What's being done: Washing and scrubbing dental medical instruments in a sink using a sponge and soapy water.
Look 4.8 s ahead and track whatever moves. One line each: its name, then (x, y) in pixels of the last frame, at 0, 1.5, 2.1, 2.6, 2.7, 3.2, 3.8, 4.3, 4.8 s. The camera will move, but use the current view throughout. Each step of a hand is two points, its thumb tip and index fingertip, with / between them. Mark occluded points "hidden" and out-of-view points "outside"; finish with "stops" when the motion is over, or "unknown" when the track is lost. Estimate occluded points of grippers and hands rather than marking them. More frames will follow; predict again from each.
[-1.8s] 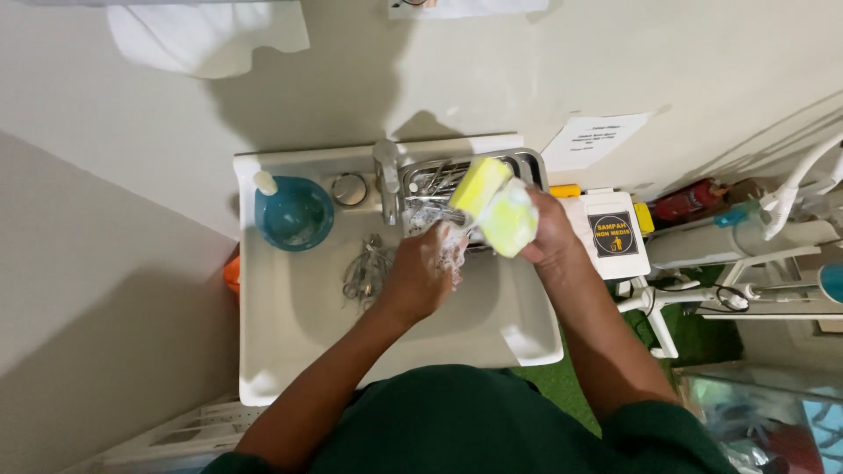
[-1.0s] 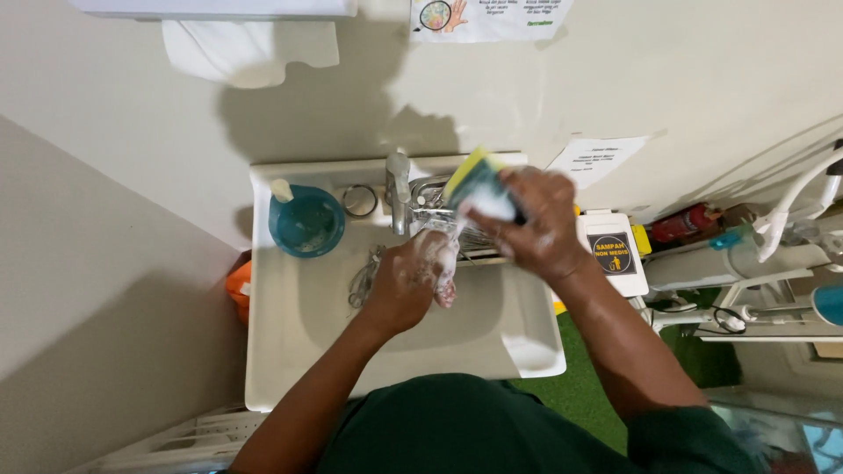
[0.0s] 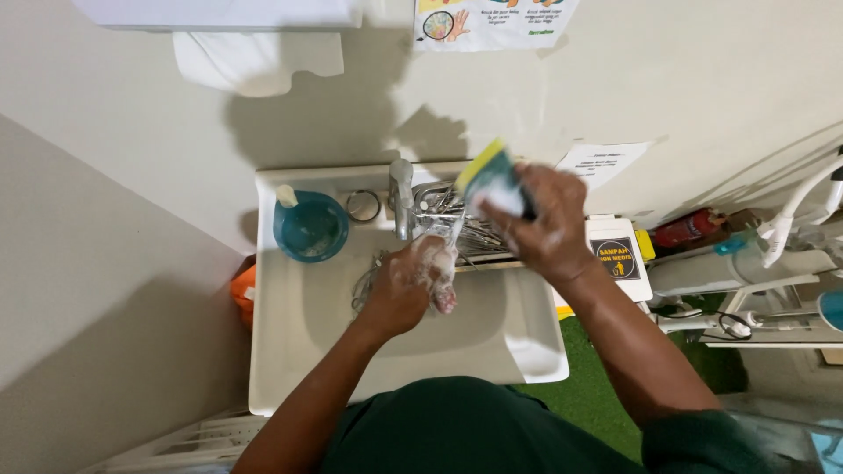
yellow and green sponge: (494, 184) (502, 245) (488, 263) (511, 251) (503, 249) (493, 270) (507, 245) (497, 226) (467, 247)
thin steel dental instrument: (456, 232) (428, 201) (445, 190) (454, 195) (462, 193) (451, 189) (466, 230) (456, 257) (440, 271)
left hand: (434, 266)/(448, 249) (411, 211)/(429, 189) (432, 201)/(446, 175) (443, 214)/(460, 189) (453, 210)/(464, 189) (438, 201)/(451, 173) (456, 260)/(463, 243) (457, 281)/(464, 270) (441, 282)/(436, 262)
right hand: (487, 212)/(481, 203) (507, 270)/(490, 233) (501, 278)/(482, 246) (520, 272)/(501, 241) (510, 268)/(498, 235) (504, 280)/(486, 254) (507, 269)/(502, 240) (486, 251)/(479, 241) (470, 270)/(460, 261)

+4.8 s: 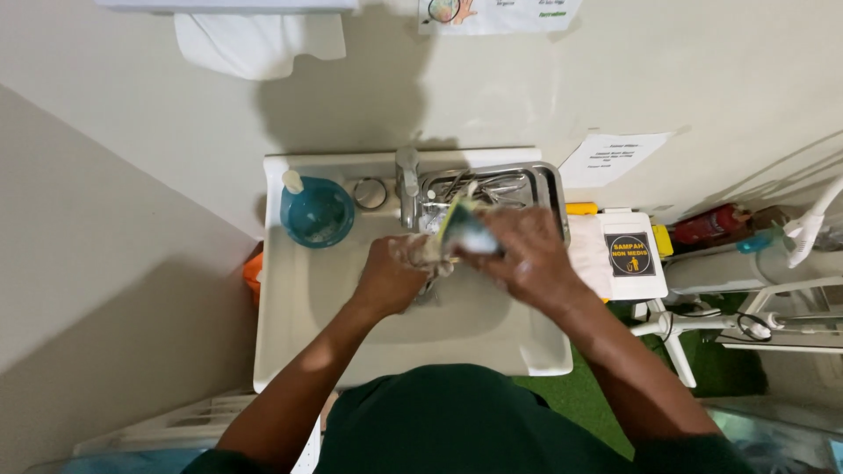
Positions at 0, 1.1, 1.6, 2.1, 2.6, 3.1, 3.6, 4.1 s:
yellow and green sponge: (468, 233) (564, 264) (508, 315) (510, 317) (509, 314) (521, 298) (508, 277) (470, 261)
thin steel dental instrument: (440, 257) (366, 268) hidden hidden hidden hidden hidden hidden
steel dental probe with bent tip: hidden hidden hidden hidden (473, 173) (473, 197) (425, 252) (391, 255)
left hand: (440, 267)/(437, 247) (393, 295)/(382, 284) (444, 223)/(443, 210) (445, 205)/(442, 210) (467, 179)/(464, 174) (472, 212)/(475, 178) (415, 255)/(433, 233) (389, 261)/(397, 247)
right hand: (470, 256)/(459, 246) (558, 286)/(563, 253) (521, 318)/(516, 304) (524, 309)/(519, 303) (523, 304)/(515, 298) (544, 292)/(523, 274) (525, 284)/(516, 245) (480, 261)/(476, 231)

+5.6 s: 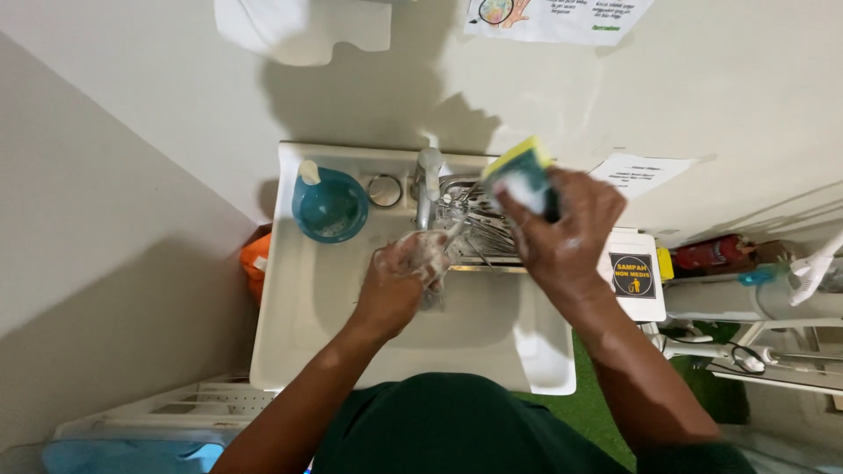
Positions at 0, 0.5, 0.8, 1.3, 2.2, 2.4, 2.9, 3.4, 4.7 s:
yellow and green sponge: (522, 180) (525, 179) (509, 187) (507, 194) (510, 216) (518, 217) (487, 265) (491, 267) (494, 271)
steel dental probe with bent tip: (456, 232) (452, 232) (453, 229) (451, 229) (454, 244) (449, 231) (443, 186) (465, 177) (447, 170)
left hand: (437, 263)/(447, 237) (441, 259)/(447, 237) (443, 255)/(447, 233) (436, 252)/(443, 231) (457, 227)/(466, 214) (449, 209)/(460, 196) (428, 162)/(446, 151) (465, 163)/(480, 144) (450, 148)/(443, 131)
right hand: (503, 201)/(495, 190) (506, 208)/(497, 192) (494, 217)/(478, 207) (492, 216)/(494, 211) (519, 232)/(537, 167) (521, 237)/(540, 176) (500, 291)/(474, 244) (500, 295)/(482, 254) (505, 297)/(487, 256)

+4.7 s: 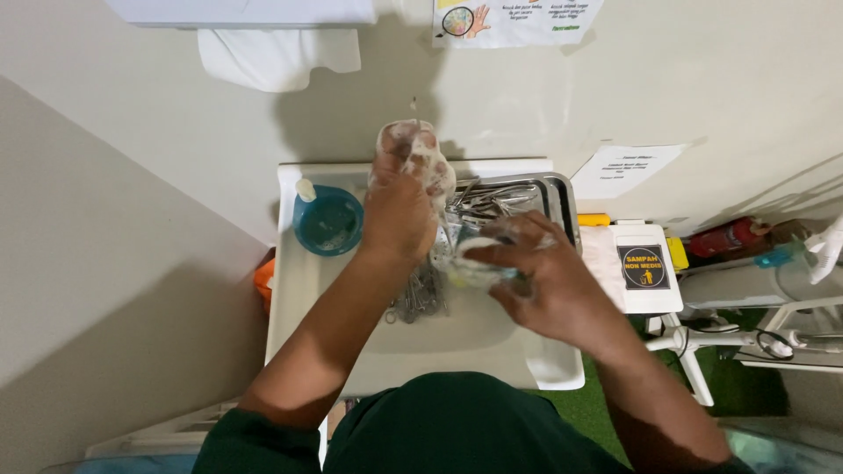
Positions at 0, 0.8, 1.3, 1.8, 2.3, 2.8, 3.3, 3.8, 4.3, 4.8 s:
yellow and green sponge: (477, 262) (484, 252) (475, 244) (476, 238) (491, 268) (497, 295) (485, 251) (518, 239) (554, 189) (535, 198)
steel dental probe with bent tip: (425, 171) (428, 186) (432, 184) (442, 195) (445, 202) (429, 188) (460, 219) (475, 222) (491, 233) (467, 231)
left hand: (426, 150)/(418, 135) (430, 158)/(422, 148) (436, 158)/(423, 154) (447, 169)/(440, 158) (439, 167)/(438, 159) (407, 162)/(428, 149) (444, 197)/(459, 181) (457, 245)/(470, 228) (455, 262)/(477, 243) (450, 254)/(453, 236)
right hand: (490, 286)/(467, 248) (492, 291)/(474, 253) (481, 284)/(464, 253) (477, 283)/(467, 247) (505, 295)/(486, 260) (506, 315)/(483, 288) (483, 292)/(467, 264) (498, 268)/(500, 237) (535, 213)/(532, 200) (512, 220)/(511, 216)

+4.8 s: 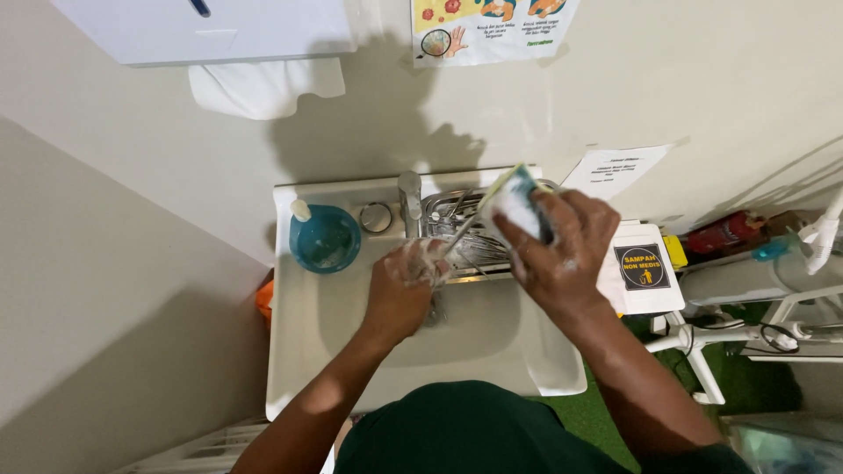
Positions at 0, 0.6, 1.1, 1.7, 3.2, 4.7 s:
yellow and green sponge: (516, 207) (550, 242) (560, 297) (580, 305) (584, 305) (502, 197)
steel dental probe with bent tip: (454, 241) (385, 280) (373, 290) hidden hidden hidden
left hand: (439, 264)/(441, 247) (377, 304)/(364, 293) (378, 306)/(369, 301) (428, 313)/(428, 295) (474, 253)/(485, 242) (455, 253)/(465, 226)
right hand: (496, 228)/(494, 225) (548, 261)/(556, 224) (557, 314)/(565, 284) (575, 320)/(588, 293) (576, 318)/(589, 293) (503, 219)/(505, 192)

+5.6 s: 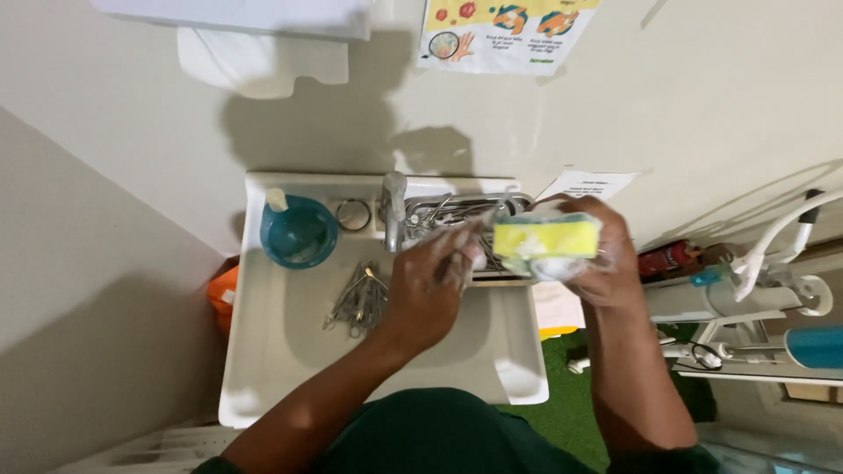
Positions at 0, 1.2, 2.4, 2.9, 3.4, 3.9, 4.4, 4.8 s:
yellow and green sponge: (545, 245) (495, 257) (543, 159) (510, 177) (478, 226) (456, 260) (460, 330) (490, 347)
slim steel dental pick: (474, 229) (433, 242) (476, 208) (454, 202) (446, 195) (439, 222) (418, 295) (444, 297)
left hand: (470, 246)/(480, 219) (442, 252)/(459, 246) (442, 232)/(453, 211) (445, 212)/(459, 197) (435, 219)/(448, 196) (427, 262)/(441, 235) (421, 320)/(422, 289) (442, 327)/(449, 312)
right hand: (560, 268)/(560, 225) (480, 242)/(501, 214) (552, 169)/(527, 138) (516, 189)/(528, 161) (487, 241)/(477, 210) (491, 276)/(459, 237) (477, 350)/(469, 317) (488, 368)/(486, 343)

